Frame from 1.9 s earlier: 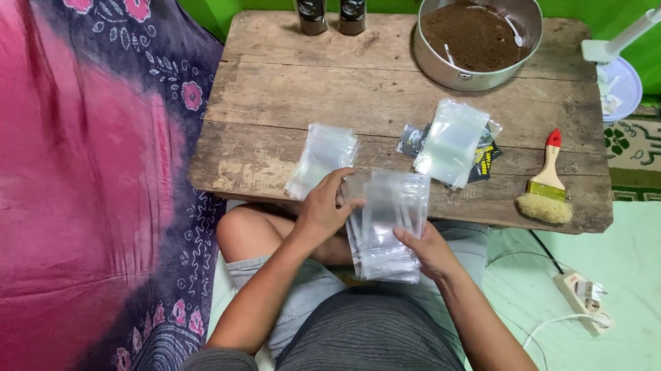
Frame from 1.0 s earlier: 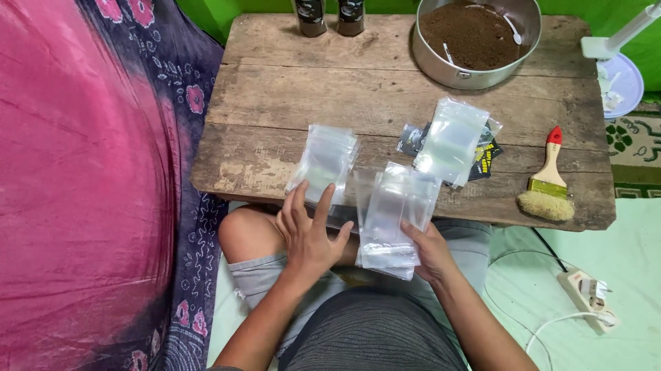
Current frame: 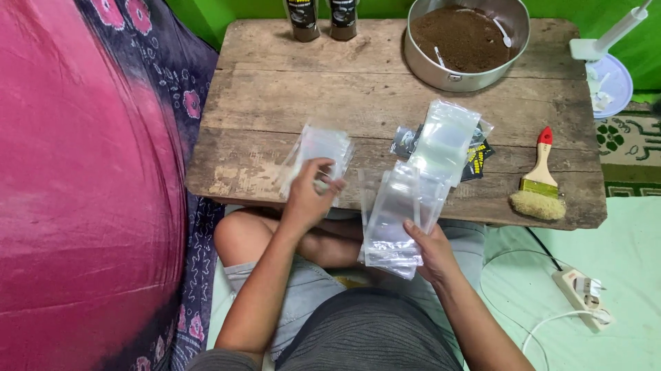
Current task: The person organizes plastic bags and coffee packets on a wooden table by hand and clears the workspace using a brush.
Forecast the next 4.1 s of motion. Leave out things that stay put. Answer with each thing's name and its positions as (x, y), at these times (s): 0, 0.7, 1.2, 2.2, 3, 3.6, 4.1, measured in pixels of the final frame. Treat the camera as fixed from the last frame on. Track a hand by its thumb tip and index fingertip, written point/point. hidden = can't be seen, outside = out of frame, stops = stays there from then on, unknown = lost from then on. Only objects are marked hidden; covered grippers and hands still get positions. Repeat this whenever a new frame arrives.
stack of clear plastic bags: (320, 155) (320, 155) (320, 155) (320, 155) (324, 163) (334, 172) (336, 170)
bundle of clear zip bags: (401, 220) (407, 216) (397, 223) (463, 134) (449, 144) stops
left hand: (348, 180)/(333, 162) (328, 190)/(318, 188) (346, 220)/(333, 188) (306, 164)/(286, 146) (319, 171)/(309, 162) (319, 175)/(318, 150) (318, 178)/(307, 155)
right hand: (408, 224)/(405, 217) (416, 218)/(415, 210) (395, 228)/(398, 219) (467, 147)/(506, 123) (340, 199)/(340, 185) (352, 176)/(360, 150) (352, 175)/(368, 143)

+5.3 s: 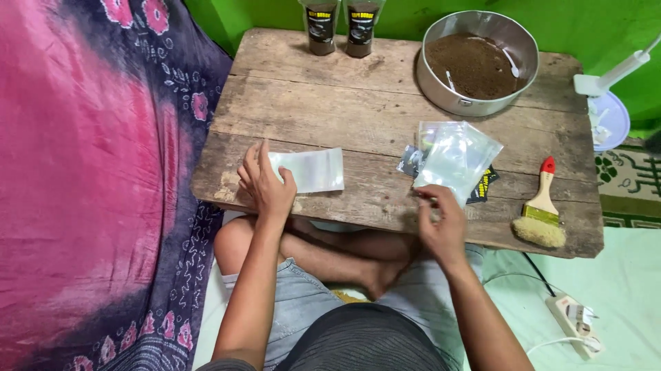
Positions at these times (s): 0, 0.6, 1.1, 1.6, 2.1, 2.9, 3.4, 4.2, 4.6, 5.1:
stack of clear plastic bags: (306, 171) (304, 168) (304, 168) (304, 168) (299, 166) (258, 150) (252, 148) (264, 148) stops
bundle of clear zip bags: (459, 162) (461, 159) (453, 159) (453, 159) (453, 159) (453, 159) (453, 159) (470, 161) (483, 176) (411, 219)
left hand: (284, 171)/(266, 139) (442, 165)/(427, 151) (333, 199)/(350, 151) (331, 206)/(336, 141) (281, 169)/(262, 160) (239, 166)/(219, 155) (253, 154)/(254, 141) (458, 164)/(444, 136) (461, 171)/(456, 163) (349, 182)/(349, 177)
right hand: (422, 200)/(415, 190) (471, 183)/(484, 165) (477, 182)/(486, 168) (497, 193)/(505, 173) (320, 171)/(337, 144) (280, 152)/(284, 130) (386, 166)/(381, 152) (486, 180)/(487, 172) (513, 192)/(508, 170) (423, 237)/(411, 217)

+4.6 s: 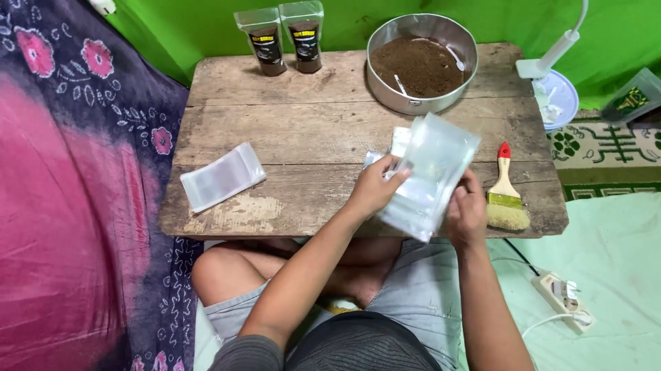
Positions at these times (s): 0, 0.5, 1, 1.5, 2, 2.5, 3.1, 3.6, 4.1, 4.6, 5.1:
bundle of clear zip bags: (430, 175) (376, 225) (390, 228) (377, 225) (395, 230) (381, 247) (382, 228) (375, 240) (381, 237) (380, 240) (369, 242)
left hand: (409, 173)/(405, 166) (307, 199)/(306, 194) (315, 207)/(313, 195) (328, 233)/(339, 210) (309, 183)/(316, 189) (364, 232)/(369, 206) (361, 232)/(356, 238) (331, 225)/(329, 226) (329, 213)/(317, 202) (305, 197)/(299, 201) (339, 229)/(328, 221)
right hand: (458, 187)/(452, 166) (389, 242)/(376, 223) (404, 246)/(385, 222) (374, 240)/(362, 220) (395, 234)/(377, 217) (404, 266)/(397, 262) (394, 257)/(381, 235) (383, 258)/(379, 246) (385, 258)/(383, 246) (380, 253)/(382, 244) (367, 254)/(370, 245)

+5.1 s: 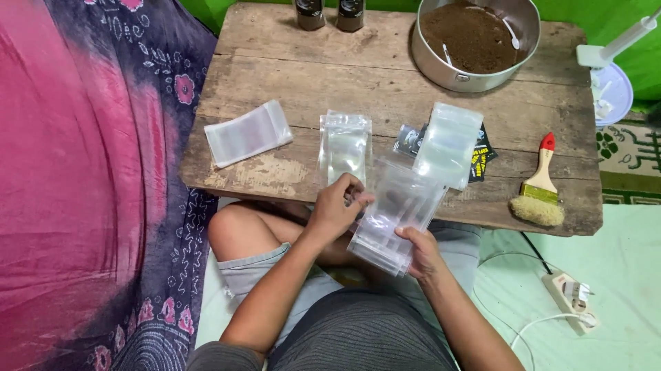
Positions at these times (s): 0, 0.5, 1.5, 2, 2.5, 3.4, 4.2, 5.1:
bundle of clear zip bags: (398, 218) (405, 220) (400, 215) (399, 209) (397, 226) (387, 230) (413, 225) (404, 221)
left hand: (372, 200)/(360, 191) (334, 161)/(308, 132) (376, 204)/(367, 193) (378, 207)/(372, 197) (364, 223)/(378, 204) (383, 227)/(360, 189) (397, 225)/(378, 191) (388, 209)/(376, 195)
right hand: (394, 230)/(397, 222) (398, 233)/(399, 222) (407, 231)/(404, 217) (399, 211)/(394, 206) (453, 226)/(418, 202) (401, 244)/(400, 237) (405, 231)/(407, 221) (413, 224)/(404, 215)

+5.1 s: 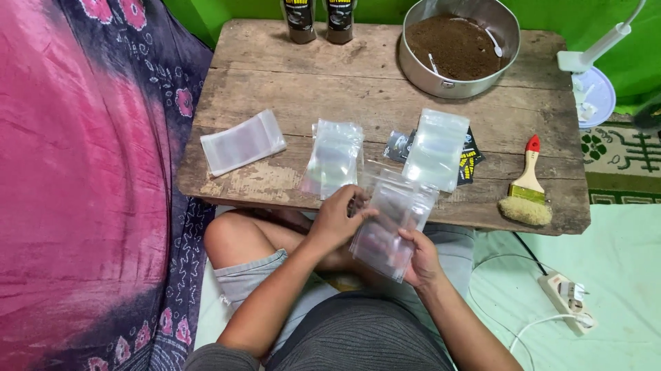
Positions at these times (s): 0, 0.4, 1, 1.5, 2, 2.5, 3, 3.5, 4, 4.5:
bundle of clear zip bags: (393, 225) (401, 225) (397, 225) (395, 223) (391, 224) (401, 221) (435, 160) stops
stack of clear plastic bags: (335, 158) (335, 158) (335, 158) (335, 158) (335, 158) (335, 158) (335, 158) (341, 154) (342, 155) (349, 171)
left hand: (377, 212)/(365, 200) (336, 152)/(319, 136) (345, 164)/(335, 165) (387, 218)/(374, 206) (346, 182)/(338, 150) (329, 152)/(305, 118) (328, 162)/(306, 139) (338, 155)/(315, 134) (341, 156)/(320, 134) (333, 165)/(353, 146)
right hand: (403, 227)/(393, 218) (403, 234)/(406, 201) (400, 235)/(405, 199) (397, 234)/(402, 201) (397, 233)/(397, 200) (405, 228)/(404, 204) (487, 166)/(532, 135) (350, 193)/(358, 162) (352, 195)/(355, 167) (353, 179)/(383, 130)

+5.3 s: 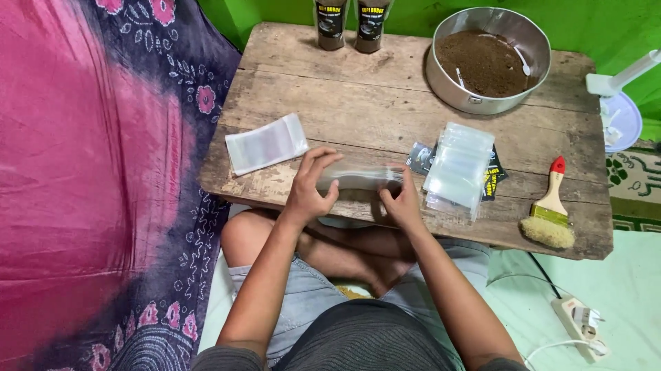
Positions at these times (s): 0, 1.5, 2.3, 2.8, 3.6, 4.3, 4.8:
stack of clear plastic bags: (266, 143) (266, 143) (266, 143) (266, 143) (266, 144) (265, 145) (289, 143)
stack of clear plastic bags: (360, 180) (355, 199) (361, 179) (369, 182) (265, 137) (264, 143) (287, 141)
left hand: (338, 183)/(343, 156) (339, 216)/(334, 177) (344, 186)/(313, 146) (345, 192)/(338, 169) (241, 145)/(228, 131) (248, 152)/(230, 143) (274, 161)/(262, 143)
right hand: (380, 187)/(386, 164) (382, 203)/(383, 185) (393, 182)/(392, 175) (393, 182)/(403, 154) (286, 130)/(297, 114) (279, 136)/(293, 109) (306, 145)/(314, 127)

